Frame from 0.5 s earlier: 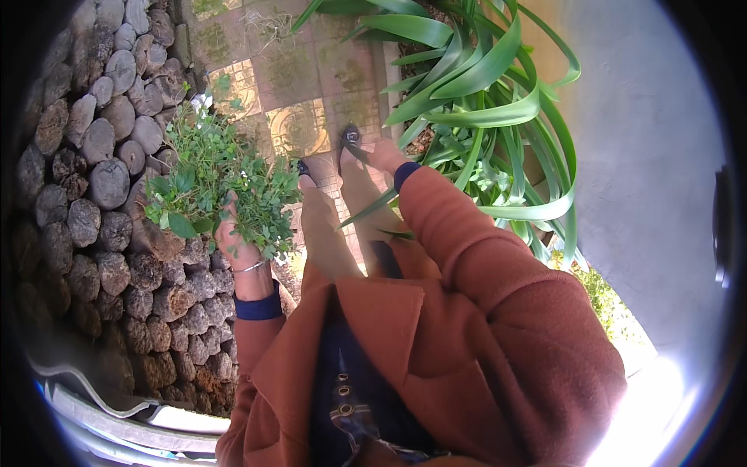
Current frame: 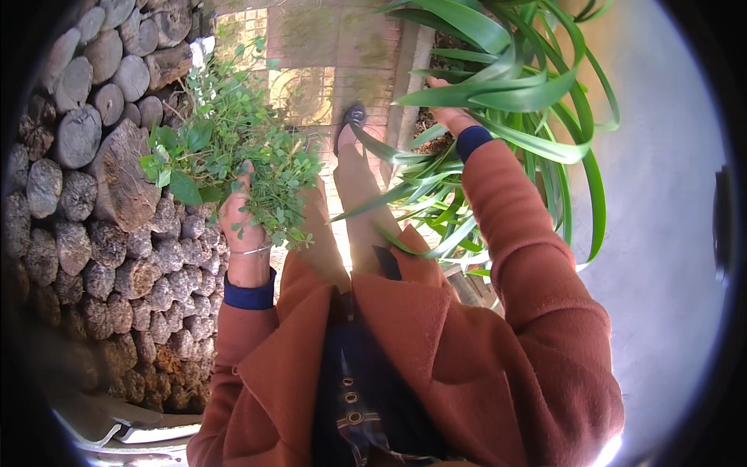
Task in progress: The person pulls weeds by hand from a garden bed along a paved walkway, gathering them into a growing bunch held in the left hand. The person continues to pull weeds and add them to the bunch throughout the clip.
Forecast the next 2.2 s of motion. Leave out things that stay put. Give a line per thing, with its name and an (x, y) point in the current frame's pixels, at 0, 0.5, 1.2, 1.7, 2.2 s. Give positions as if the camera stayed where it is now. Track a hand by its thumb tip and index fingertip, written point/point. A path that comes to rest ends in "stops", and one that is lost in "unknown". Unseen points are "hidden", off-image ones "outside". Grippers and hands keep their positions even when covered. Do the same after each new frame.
bunch of leafy green weeds: (233, 142) (245, 151) (257, 159) stops
left hand: (239, 167)/(252, 157) (261, 169)/(272, 165) (268, 179)/(277, 169) (271, 185)/(277, 173) (271, 187)/(273, 177)
right hand: (428, 91)/(427, 84) (466, 94)/(479, 95) (522, 149)/(530, 127) (513, 130)/(517, 118) (500, 154)/(517, 146)

